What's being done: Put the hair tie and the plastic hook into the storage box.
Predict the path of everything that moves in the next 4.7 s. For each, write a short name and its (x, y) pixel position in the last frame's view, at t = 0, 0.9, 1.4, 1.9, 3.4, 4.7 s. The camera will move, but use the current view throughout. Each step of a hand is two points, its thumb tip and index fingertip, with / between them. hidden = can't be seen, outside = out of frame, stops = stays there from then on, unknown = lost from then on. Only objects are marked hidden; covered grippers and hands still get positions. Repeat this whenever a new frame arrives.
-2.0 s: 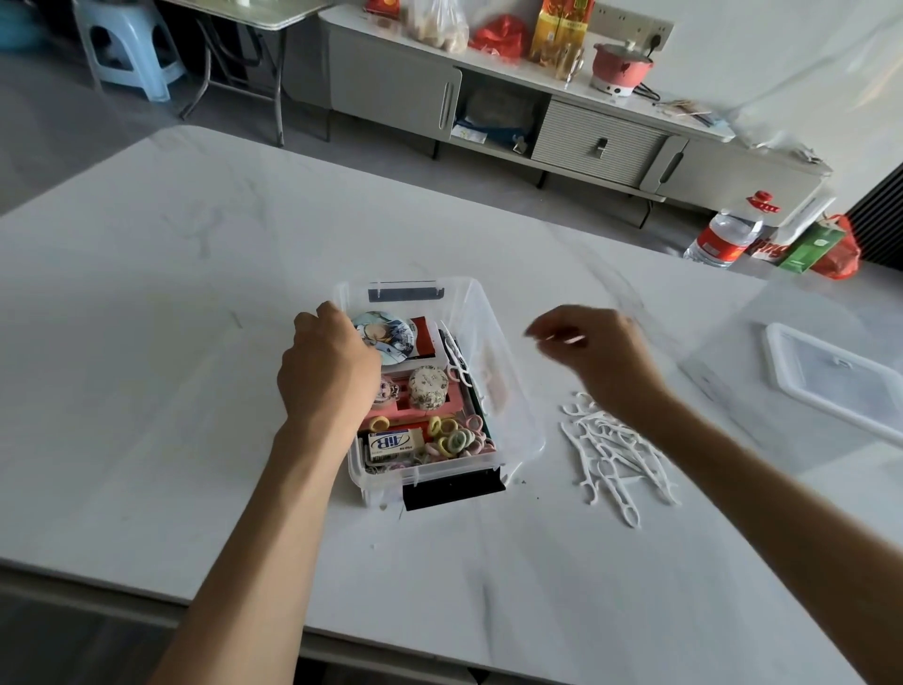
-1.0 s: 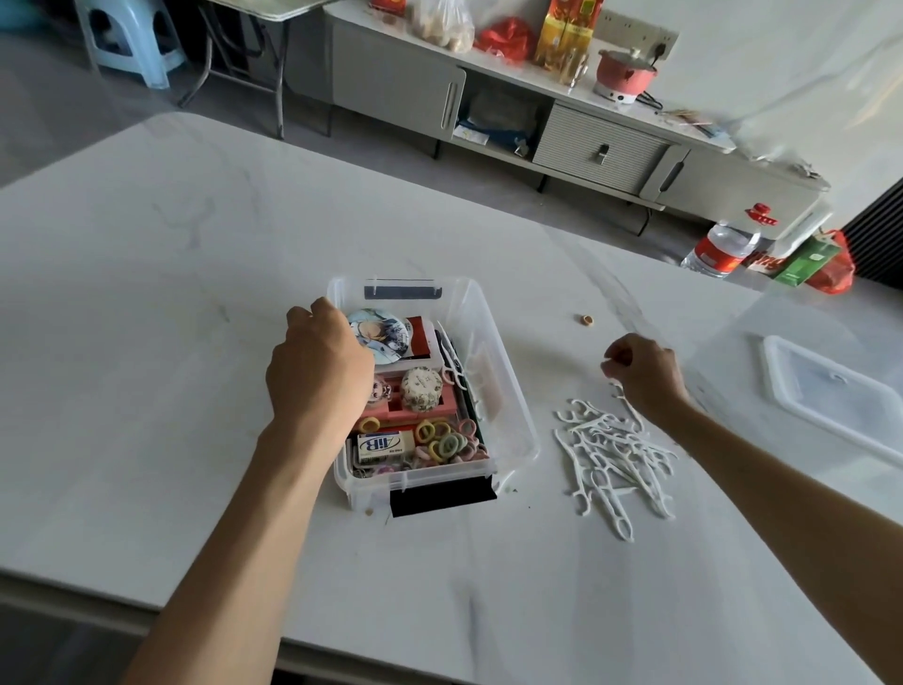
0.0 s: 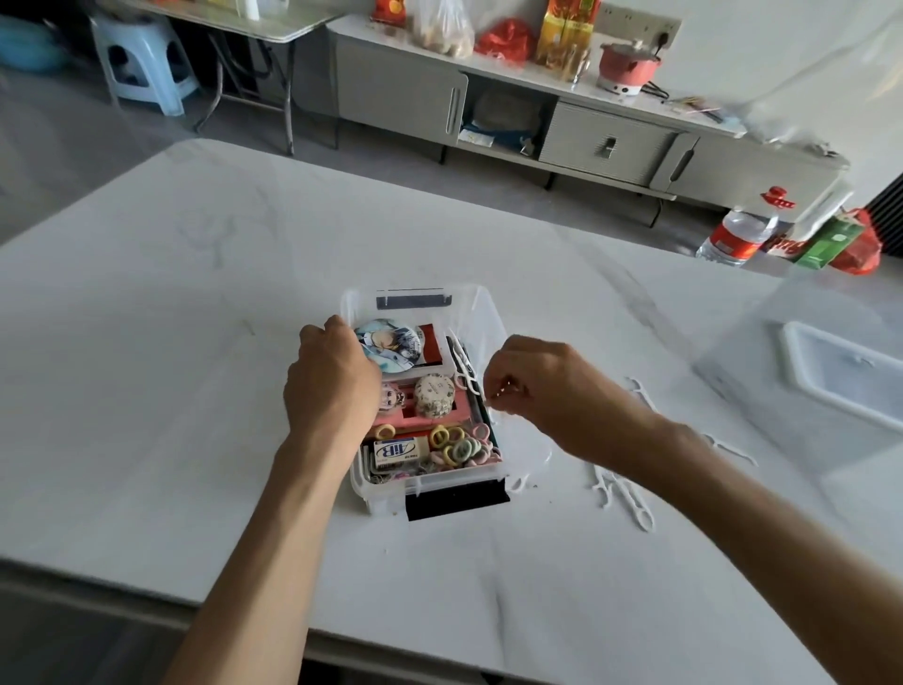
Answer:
clear plastic storage box: (440, 398) (433, 400) (472, 407) (488, 410) (487, 414) (499, 411)
white plastic hook: hidden hidden hidden (618, 451) (506, 374) hidden
left hand: (344, 344)/(335, 335) (334, 352)/(329, 349) (371, 354)/(367, 354) (387, 354)/(385, 355) (395, 346)/(392, 340) (397, 348)/(400, 359)
right hand: (493, 397)/(490, 398) (580, 459)/(589, 457) (602, 474)/(610, 471) (608, 461)/(616, 451) (520, 321)/(502, 324) (594, 454)/(608, 454)

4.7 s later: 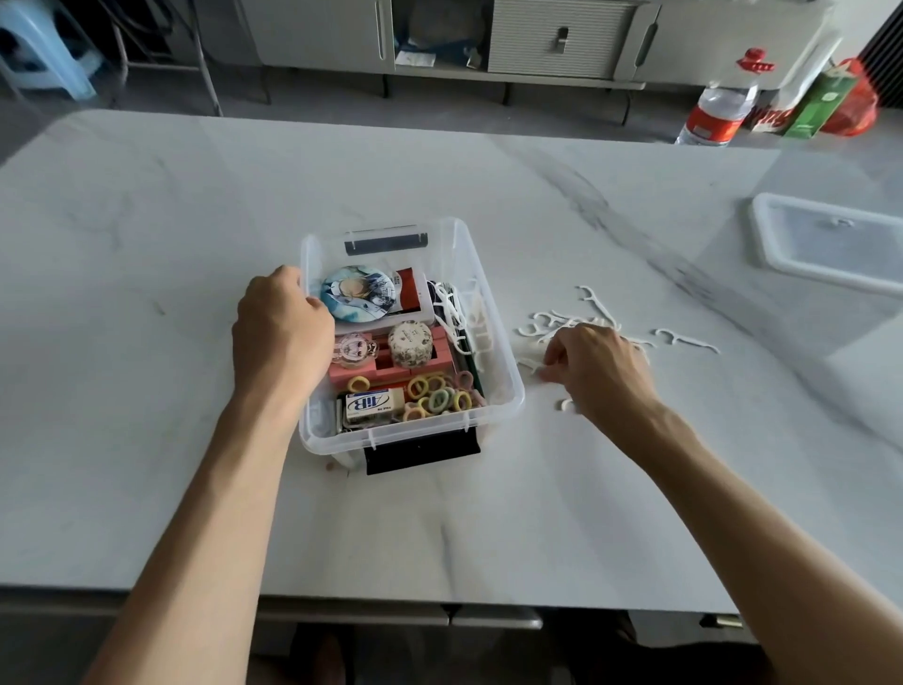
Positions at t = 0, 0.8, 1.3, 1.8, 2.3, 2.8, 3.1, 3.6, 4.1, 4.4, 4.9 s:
white plastic hook: hidden (544, 370) (561, 277) (432, 288) hidden hidden hidden hidden hidden hidden hidden
white plastic hook: hidden hidden (584, 417) (584, 417) (584, 417) (584, 417) (569, 393) (583, 383) (429, 313) hidden hidden
left hand: (294, 296)/(296, 307) (295, 297)/(299, 305) (297, 297)/(301, 302) (298, 290)/(298, 287) (298, 288)/(302, 283) (303, 294)/(302, 291) (305, 296)/(300, 296) (308, 296)/(303, 296) (308, 293)/(308, 286) (304, 295)/(304, 285) (308, 299)/(306, 303)
right hand: (542, 371)/(556, 369) (550, 362)/(549, 363) (563, 286)/(570, 304) (432, 247)/(429, 253) (422, 256)/(418, 265) (581, 427)/(596, 380) (578, 395)/(586, 393) (586, 365)/(591, 369) (451, 265)/(444, 272) (434, 264)/(422, 257) (578, 367)/(601, 346)

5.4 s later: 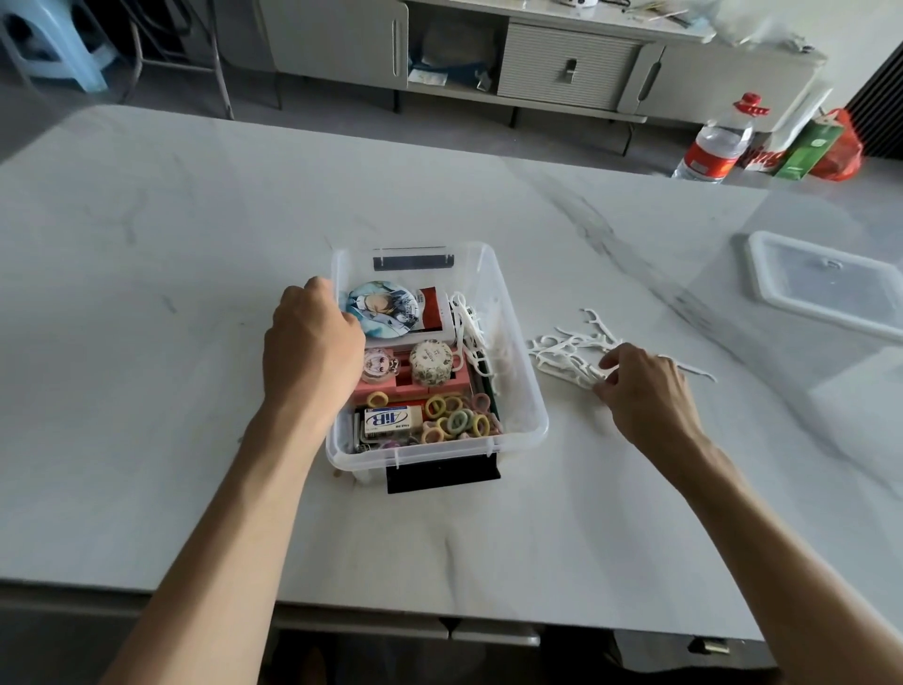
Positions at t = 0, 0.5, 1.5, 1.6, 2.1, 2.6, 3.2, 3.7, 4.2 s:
small bunch of white plastic hooks: (594, 374) (582, 369) (482, 284) (465, 289) (441, 312) (424, 332) (422, 336) (448, 320) hidden
left hand: (329, 305)/(325, 308) (326, 306)/(325, 310) (328, 299)/(327, 298) (332, 298)/(329, 290) stops
right hand: (603, 382)/(604, 366) (581, 372)/(589, 370) (488, 274)/(502, 285) (482, 271)/(477, 277) (434, 293)/(436, 294) (435, 322)/(436, 320) (449, 314)/(434, 316) (468, 289)/(464, 318) (512, 262)/(497, 253)

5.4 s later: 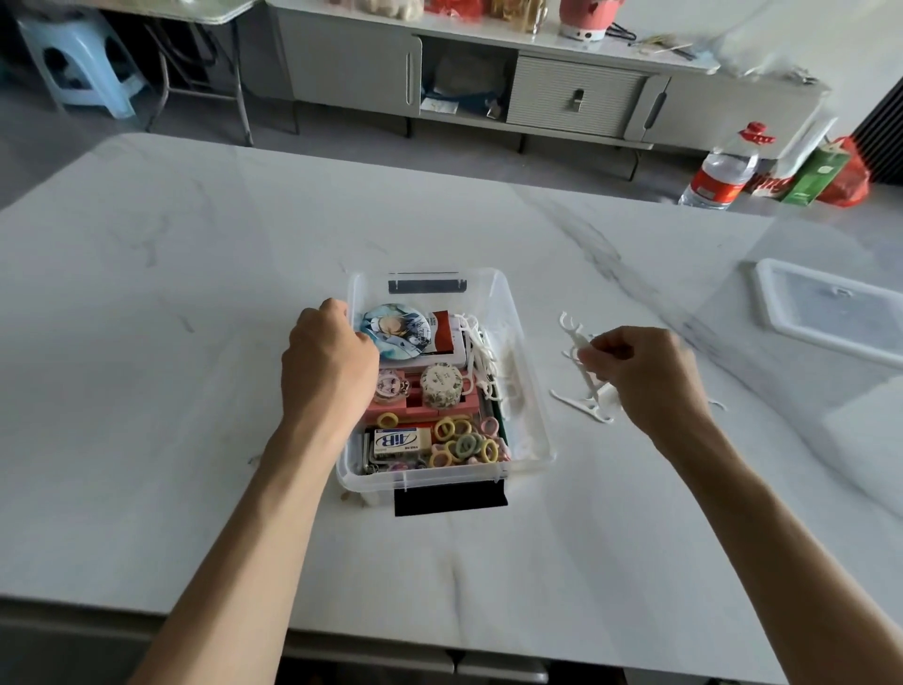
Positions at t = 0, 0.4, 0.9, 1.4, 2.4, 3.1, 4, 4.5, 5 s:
clear plastic storage box: (443, 387) (445, 387) (446, 386) (443, 384) (464, 391) (466, 390) (468, 394) (454, 394) (460, 392)
small bunch of white plastic hooks: (580, 343) (467, 335) (462, 351) hidden hidden hidden hidden hidden hidden
small bunch of white plastic hooks: hidden (637, 380) (637, 380) (637, 380) (638, 387) (621, 398) (514, 315) hidden hidden
white plastic hook: (715, 404) (715, 404) (715, 404) (715, 404) (715, 404) (715, 404) (715, 404) (715, 404) (669, 389)
left hand: (345, 330)/(345, 328) (346, 326)/(345, 315) (346, 325)/(342, 312) (347, 323)/(344, 322) (366, 329)/(369, 335) (370, 329)/(373, 333) (364, 332)/(368, 333) (358, 336)/(353, 323) (357, 336)/(353, 337)
right hand: (578, 343)/(585, 354) (492, 309)/(483, 322) (463, 310)/(457, 317) (561, 428)/(551, 392) (610, 410)/(640, 385) (636, 424)/(646, 427) (536, 328)/(534, 333) (479, 325)/(468, 327) (681, 408)/(685, 412)

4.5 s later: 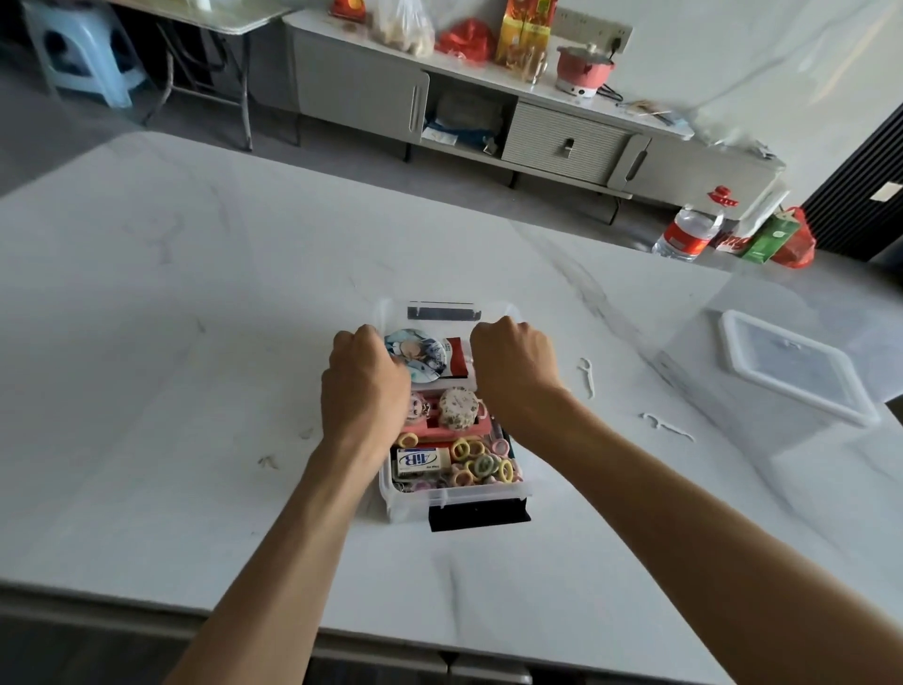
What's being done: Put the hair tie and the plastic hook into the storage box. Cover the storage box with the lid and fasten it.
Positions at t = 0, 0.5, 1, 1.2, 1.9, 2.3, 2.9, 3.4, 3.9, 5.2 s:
clear plastic storage box: (463, 411) (470, 410) (471, 409) (471, 408) (470, 408) (470, 409) (470, 406) (472, 405) (473, 407) (666, 463)
white plastic hook: (667, 427) (648, 421) (604, 426) hidden hidden hidden hidden hidden hidden hidden
white plastic hook: (571, 390) (571, 390) (571, 390) (571, 390) (551, 380) (565, 418) hidden hidden hidden hidden
white plastic hook: (587, 377) (587, 377) (587, 377) (587, 377) (587, 377) (587, 377) (586, 371) (585, 367) (578, 340) hidden
left hand: (380, 351)/(375, 339) (380, 351)/(374, 351) (378, 351)/(372, 351) (378, 350)/(371, 350) (378, 349)/(373, 352) (380, 350)/(377, 353) (385, 343)/(375, 327) (389, 346)/(379, 341) (393, 347)/(379, 330) (580, 407)/(569, 340)
right hand: (489, 350)/(478, 351) (657, 439)/(660, 443) (605, 445)/(627, 456) (615, 442)/(620, 450) (562, 384)/(563, 386) (564, 413)/(581, 414) (505, 322)/(520, 333) (586, 385)/(593, 397) (570, 343)/(574, 345) (734, 438)/(717, 427)

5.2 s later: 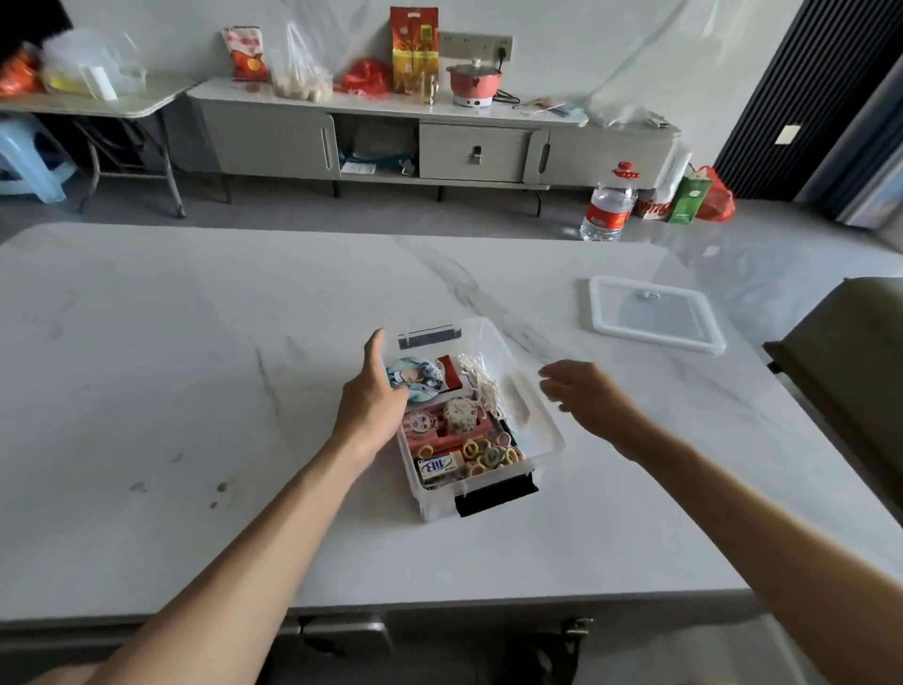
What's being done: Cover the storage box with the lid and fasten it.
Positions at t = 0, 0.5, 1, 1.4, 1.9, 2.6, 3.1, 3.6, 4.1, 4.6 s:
clear plastic storage box: (467, 417) (487, 405) (466, 421) (462, 432) (478, 447) (479, 461) (467, 449) (473, 436) (481, 440) (481, 439)
clear plastic lid: (655, 312) (655, 312) (642, 433) (626, 435) (642, 425) (502, 364) (471, 410) (473, 398) (479, 405) (477, 405)
left hand: (398, 385)/(382, 331) (422, 373)/(388, 327) (407, 410)/(386, 369) (407, 430)/(387, 394) (455, 428)/(432, 388) (387, 338)/(392, 362) (374, 344)/(375, 353) (358, 391)/(353, 416) (372, 396)/(363, 412) (392, 393)/(382, 365)
right hand: (544, 384)/(537, 379) (590, 349)/(608, 324) (603, 465)/(610, 452) (740, 473)/(746, 472) (801, 427)/(787, 390) (617, 412)/(607, 412) (559, 436)/(562, 486) (564, 396)/(567, 419) (573, 399)/(574, 378) (564, 413)/(587, 382)

